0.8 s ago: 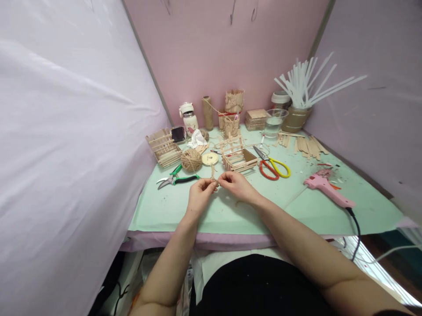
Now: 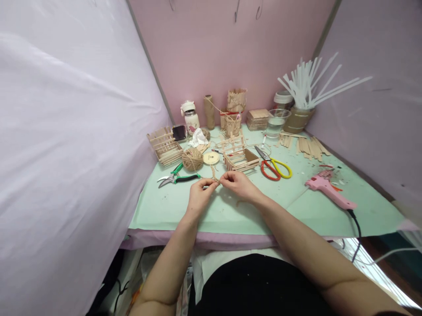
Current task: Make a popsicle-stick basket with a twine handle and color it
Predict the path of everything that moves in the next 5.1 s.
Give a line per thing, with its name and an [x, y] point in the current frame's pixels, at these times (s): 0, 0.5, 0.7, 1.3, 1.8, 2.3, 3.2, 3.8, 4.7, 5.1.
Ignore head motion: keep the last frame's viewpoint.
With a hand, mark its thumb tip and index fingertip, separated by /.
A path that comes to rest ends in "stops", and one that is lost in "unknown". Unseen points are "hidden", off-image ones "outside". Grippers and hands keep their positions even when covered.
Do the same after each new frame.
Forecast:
short length of jute twine: [217, 180] [217, 179] [218, 180] [217, 180] [217, 179] [218, 178] [244, 159] [256, 145] [252, 150] [253, 151]
left hand: [219, 183]/[218, 184] [219, 183]/[218, 184] [219, 184]/[218, 184] [219, 183]/[218, 184] [220, 182]/[218, 184] [219, 178]/[217, 178] [239, 156]/[236, 161] [246, 140]/[250, 140] [245, 145]/[247, 147] [243, 145]/[245, 148]
right hand: [220, 180]/[221, 185] [221, 181]/[222, 185] [221, 182]/[222, 186] [220, 181]/[221, 185] [220, 180]/[221, 183] [219, 181]/[222, 185] [253, 163]/[253, 166] [263, 150]/[265, 148] [257, 153]/[257, 157] [259, 153]/[258, 157]

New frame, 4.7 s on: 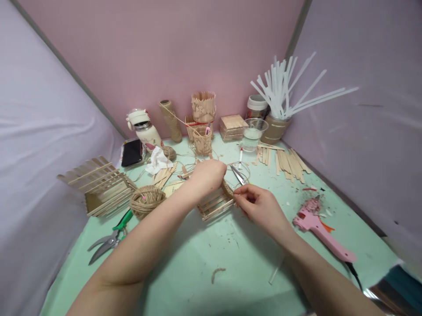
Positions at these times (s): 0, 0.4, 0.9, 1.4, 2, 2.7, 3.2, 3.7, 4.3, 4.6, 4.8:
short length of jute twine: [228, 187] [230, 188] [229, 189] [228, 189] [227, 188] [227, 189] [228, 186] [207, 218] [178, 250] [181, 245] [182, 246]
left hand: [218, 179]/[222, 183] [217, 178]/[219, 180] [220, 177]/[219, 182] [219, 176]/[219, 182] [219, 175]/[216, 174] [220, 177]/[218, 183] [218, 180]/[220, 180] [200, 205]/[201, 205] [180, 245]/[183, 237] [180, 250]/[184, 237] [180, 249]/[182, 241]
right hand: [235, 195]/[235, 198] [237, 194]/[236, 197] [240, 198]/[235, 199] [236, 199]/[235, 197] [237, 199]/[233, 201] [236, 200]/[231, 203] [244, 196]/[237, 196] [227, 237]/[226, 235] [181, 243]/[184, 239] [183, 250]/[185, 249] [184, 252]/[186, 246]

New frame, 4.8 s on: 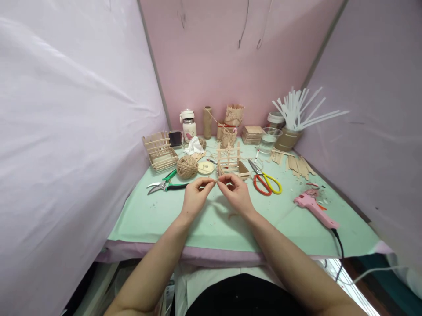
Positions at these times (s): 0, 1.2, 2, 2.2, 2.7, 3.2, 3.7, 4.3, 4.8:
short length of jute twine: [216, 182] [218, 182] [217, 181] [216, 182] [217, 183] [212, 190] [218, 185] stops

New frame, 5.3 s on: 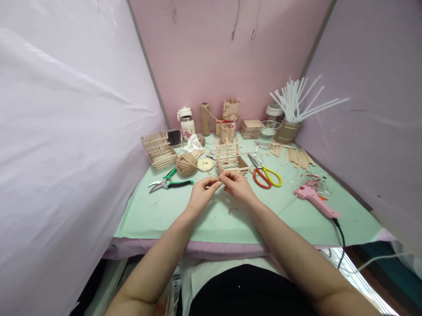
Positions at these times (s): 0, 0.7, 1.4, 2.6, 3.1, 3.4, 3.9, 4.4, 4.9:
short length of jute twine: [218, 179] [217, 178] [217, 179] [216, 179] [246, 158] [248, 157] [245, 158] stops
left hand: [220, 183]/[221, 182] [219, 182]/[220, 183] [217, 181]/[219, 180] [216, 171]/[214, 171] [244, 147]/[238, 150] [247, 146]/[242, 149] [244, 151]/[241, 153] [241, 155]/[239, 157] [242, 155]/[241, 157]
right hand: [220, 175]/[222, 179] [219, 178]/[221, 181] [218, 177]/[221, 180] [218, 185]/[219, 187] [251, 165]/[251, 167] [253, 159]/[254, 161] [249, 160]/[252, 161] [250, 163]/[250, 162] [245, 162]/[251, 164]

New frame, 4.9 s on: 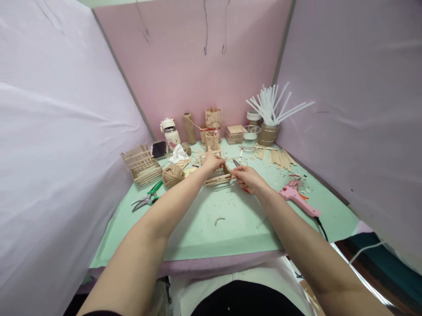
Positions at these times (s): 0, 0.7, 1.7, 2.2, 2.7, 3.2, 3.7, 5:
short length of jute twine: [228, 168] [227, 168] [227, 163] [191, 194] [190, 208] [188, 204] [189, 204] [191, 198]
scissors with red and yellow handles: [245, 173] [245, 173] [245, 173] [247, 175] [258, 172] [248, 216] [225, 223] [252, 180]
left hand: [225, 163]/[225, 164] [224, 163]/[223, 165] [223, 155]/[221, 159] [194, 181]/[193, 183] [188, 193]/[188, 194] [187, 196]/[188, 198] [190, 200]/[192, 203] [192, 199]/[193, 199]
right hand: [228, 170]/[234, 171] [228, 172]/[233, 172] [231, 169]/[235, 167] [247, 179]/[250, 180] [262, 179]/[266, 180] [240, 224]/[247, 222] [215, 232]/[226, 233] [252, 183]/[259, 185]

